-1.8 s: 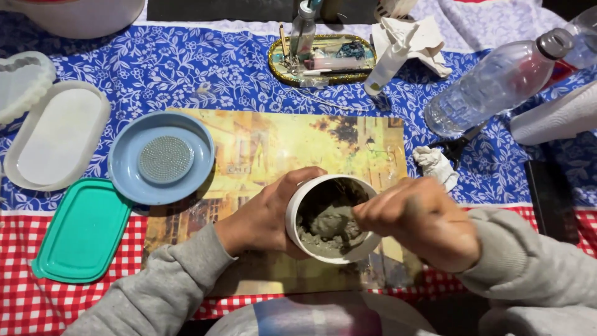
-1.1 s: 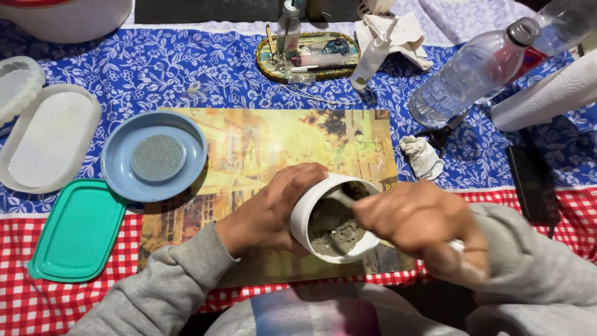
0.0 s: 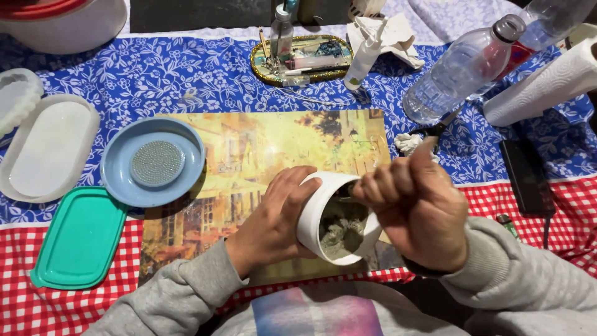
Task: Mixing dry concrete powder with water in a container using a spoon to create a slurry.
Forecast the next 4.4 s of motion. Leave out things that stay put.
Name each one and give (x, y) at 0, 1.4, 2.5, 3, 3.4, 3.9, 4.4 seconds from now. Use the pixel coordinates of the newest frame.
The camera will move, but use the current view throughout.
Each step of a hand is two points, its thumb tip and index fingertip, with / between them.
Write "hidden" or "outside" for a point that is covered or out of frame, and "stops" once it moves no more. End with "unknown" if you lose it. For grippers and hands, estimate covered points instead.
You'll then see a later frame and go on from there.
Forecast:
white plastic mixing container: (340, 217) (333, 212) (335, 213) (341, 231) (326, 209) (332, 204) (330, 196)
metal spoon: (348, 199) (353, 203) (349, 220) (367, 221) (358, 190) (356, 209) (358, 211)
left hand: (327, 256)/(319, 181) (324, 252)/(306, 177) (327, 253)/(311, 178) (314, 266)/(332, 191) (309, 248)/(310, 175) (320, 239)/(326, 173) (314, 238)/(311, 163)
right hand: (430, 139)/(416, 195) (426, 249)/(427, 246) (427, 219)/(421, 243) (393, 229)/(384, 216) (384, 188)/(398, 197) (357, 215)/(371, 220) (364, 211)/(393, 229)

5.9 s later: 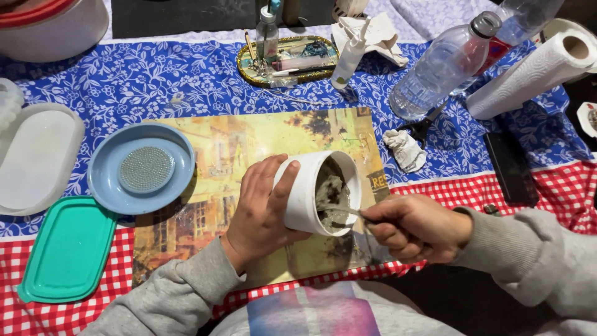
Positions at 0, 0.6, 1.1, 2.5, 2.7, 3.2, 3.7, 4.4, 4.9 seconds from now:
white plastic mixing container: (319, 192) (323, 194) (321, 199) (321, 194) (323, 198) (323, 195) (323, 192) (324, 193) (332, 206)
metal spoon: (354, 212) (347, 176) (332, 211) (353, 213) (350, 199) (362, 206) (361, 178) (349, 177) (351, 216)
left hand: (313, 235)/(296, 164) (314, 233)/(306, 165) (317, 235)/(302, 169) (313, 234)/(297, 159) (313, 231)/(307, 166) (310, 232)/(304, 161) (310, 232)/(304, 160) (311, 234)/(307, 159) (322, 245)/(319, 169)
right hand: (368, 209)/(394, 227) (364, 180)/(384, 181) (335, 208)/(356, 218) (387, 223)/(401, 216) (370, 202)/(375, 196) (401, 212)/(402, 201) (387, 200)/(410, 192) (379, 177)/(392, 183) (352, 219)/(340, 220)

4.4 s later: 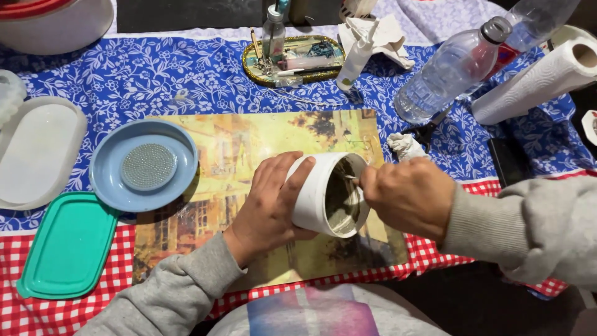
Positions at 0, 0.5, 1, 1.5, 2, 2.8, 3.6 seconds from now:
white plastic mixing container: (328, 194) (336, 208) (332, 200) (333, 203) (331, 199) stops
metal spoon: (353, 179) (354, 218) (355, 218) (362, 189) (357, 200) (354, 180) (349, 215)
left hand: (314, 235)/(312, 161) (325, 246)/(324, 170) (314, 239)/(310, 167) (314, 243)/(314, 170) (314, 238)/(310, 165) (313, 240)/(310, 167) (316, 240)/(305, 164)
right hand: (382, 179)/(395, 186) (355, 221)/(343, 221) (366, 215)/(402, 233) (376, 201)/(393, 197) (391, 207)/(395, 201) (384, 182)/(395, 182) (361, 217)/(388, 229)

